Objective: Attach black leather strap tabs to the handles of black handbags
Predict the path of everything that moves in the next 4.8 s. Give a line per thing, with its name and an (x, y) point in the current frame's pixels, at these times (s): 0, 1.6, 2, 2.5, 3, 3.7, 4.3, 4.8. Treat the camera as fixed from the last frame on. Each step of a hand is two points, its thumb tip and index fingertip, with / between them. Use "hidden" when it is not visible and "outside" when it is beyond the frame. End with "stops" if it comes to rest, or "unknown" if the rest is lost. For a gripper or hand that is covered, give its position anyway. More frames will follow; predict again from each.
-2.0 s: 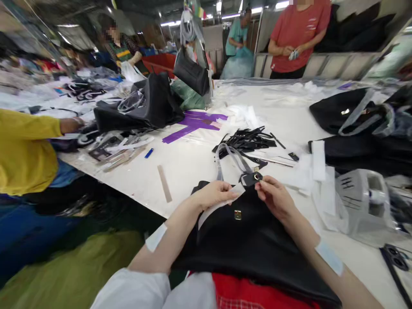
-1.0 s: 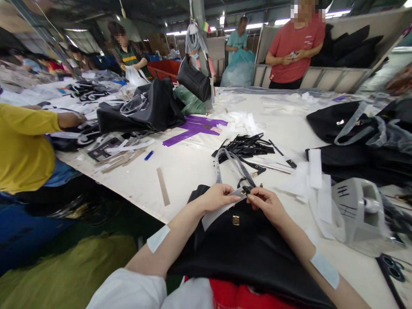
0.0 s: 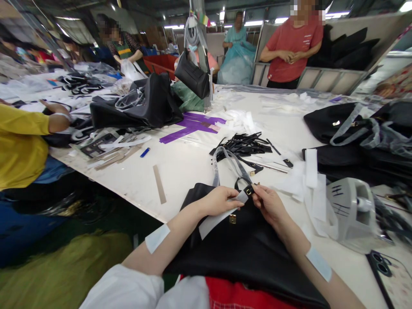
black leather strap tab: (248, 191) (250, 188) (243, 184) (248, 184) (253, 183) (250, 184) stops
white wrapping strip: (220, 216) (223, 220) (223, 216) (232, 202) (227, 205) (228, 204) (215, 200) (239, 188)
left hand: (245, 205)/(239, 208) (250, 200)/(245, 208) (243, 192)/(244, 203) (253, 187)/(249, 198) (250, 185)/(248, 194) (247, 185)/(245, 191) (247, 196)/(247, 193) (245, 188)/(243, 195)
right hand: (253, 185)/(255, 196) (251, 190)/(248, 183) (252, 189)/(245, 186) (257, 192)/(252, 180) (259, 191)/(256, 181) (247, 190)/(246, 198) (250, 188)/(251, 199) (248, 190)/(246, 200)

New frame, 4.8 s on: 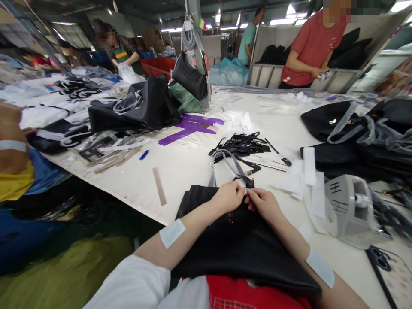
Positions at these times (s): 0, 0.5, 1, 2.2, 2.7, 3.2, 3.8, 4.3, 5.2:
black leather strap tab: (247, 185) (247, 190) (242, 184) (242, 185) (242, 186) (243, 186) (248, 194) (247, 190) (246, 190)
white wrapping strip: (238, 187) (220, 216) (220, 213) (220, 215) (222, 218) (222, 217) (225, 229) (225, 227) (226, 223)
left hand: (244, 187)/(242, 194) (244, 193)/(244, 201) (247, 191)/(243, 198) (246, 189)/(243, 198) (243, 191)/(244, 200) (240, 186)/(244, 198) (246, 200)/(245, 206) (246, 196)/(246, 204) (243, 197)/(244, 201)
right hand: (247, 189)/(245, 199) (267, 192)/(267, 201) (384, 222)/(371, 226) (373, 246)/(373, 252) (246, 186)/(248, 193) (244, 192)/(245, 197) (244, 202)/(246, 206) (247, 194)/(249, 201) (244, 198)/(245, 203)

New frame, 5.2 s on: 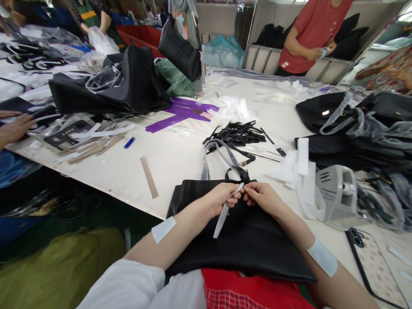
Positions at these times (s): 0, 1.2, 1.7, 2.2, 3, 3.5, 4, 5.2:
black handbag with gold clasp: (237, 235) (213, 200) (149, 85) (109, 57) hidden hidden hidden hidden
white wrapping strip: (223, 215) (228, 198) (228, 198) hidden hidden hidden hidden hidden
black handbag with gold clasp: (341, 153) (341, 153) (341, 153) (341, 153) (344, 152) (353, 143) outside (229, 203)
left hand: (241, 188)/(243, 192) (201, 188)/(199, 185) outside/(43, 26) (206, 128)/(205, 131) (243, 181)/(246, 172) (242, 180)/(245, 172) (246, 181)/(248, 171) (252, 251)/(251, 230)

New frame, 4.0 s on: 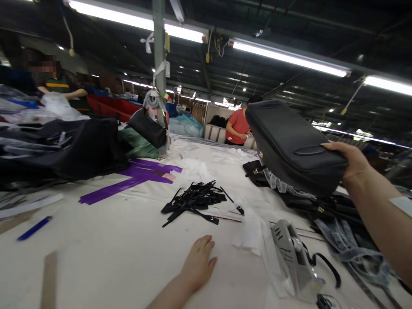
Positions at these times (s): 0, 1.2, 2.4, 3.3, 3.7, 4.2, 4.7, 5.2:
black handbag with gold clasp: (293, 148) outside outside outside stops
black leather strap tab: hidden hidden hidden (179, 229) (171, 243) (187, 255) (202, 267) (219, 268)
white wrapping strip: hidden (259, 255) (186, 283) (196, 272) (241, 233) (229, 242) (216, 253) (225, 256)
left hand: (215, 259)/(215, 243) outside outside (178, 237)/(178, 238) (172, 229)/(181, 226) (222, 262)/(224, 254) (208, 249)/(212, 250) (229, 274)/(213, 307)
right hand: (324, 135)/(313, 145) (264, 269)/(261, 267) (189, 276)/(186, 285) (210, 268)/(205, 269) (243, 241)/(241, 224) (204, 286)/(203, 295) (224, 263)/(221, 265) (229, 271)/(233, 272)

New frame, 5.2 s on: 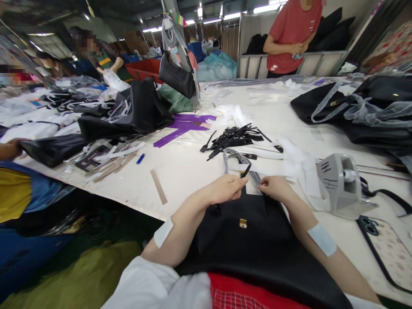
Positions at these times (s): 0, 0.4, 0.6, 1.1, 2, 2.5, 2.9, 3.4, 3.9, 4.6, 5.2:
black leather strap tab: (243, 174) (252, 180) (254, 180) (256, 180) (258, 178) (262, 175) (249, 162) (266, 173) stops
white wrapping strip: (255, 178) (262, 175) (268, 173) hidden hidden hidden (245, 180) hidden hidden hidden hidden
left hand: (252, 178)/(238, 194) (253, 186)/(254, 191) (259, 184)/(261, 191) (255, 186)/(255, 188) (253, 186)/(249, 192) (254, 187)/(264, 188) (252, 166)/(250, 175) (264, 174)/(262, 179) (264, 174)/(267, 180) (264, 171)/(263, 179) (265, 176)/(265, 173)
right hand: (258, 187)/(261, 188) (265, 177)/(270, 179) (265, 174)/(271, 182) (258, 179)/(263, 187) (266, 174)/(265, 179) (267, 173)/(268, 177) (268, 176)/(265, 175) (272, 170)/(267, 170) (272, 172)/(267, 173) (280, 171)/(275, 175) (271, 173)/(269, 175)

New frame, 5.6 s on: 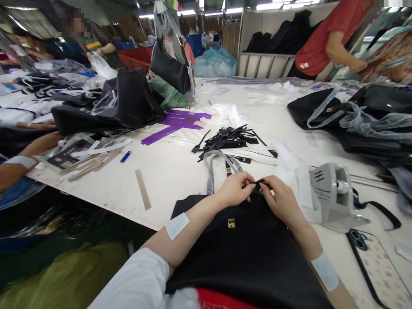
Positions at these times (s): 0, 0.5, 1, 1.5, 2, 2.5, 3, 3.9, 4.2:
black leather strap tab: (257, 185) (256, 188) (255, 189) (253, 186) (254, 185) (257, 185) (262, 182) (266, 187) (269, 189)
right hand: (263, 185)/(260, 186) (261, 189)/(261, 191) (262, 192)/(260, 190) (258, 194)/(257, 191) (258, 189)/(259, 190) (262, 181)/(262, 190) (266, 179)/(265, 186) (276, 184)/(276, 190) (256, 188)/(252, 184)

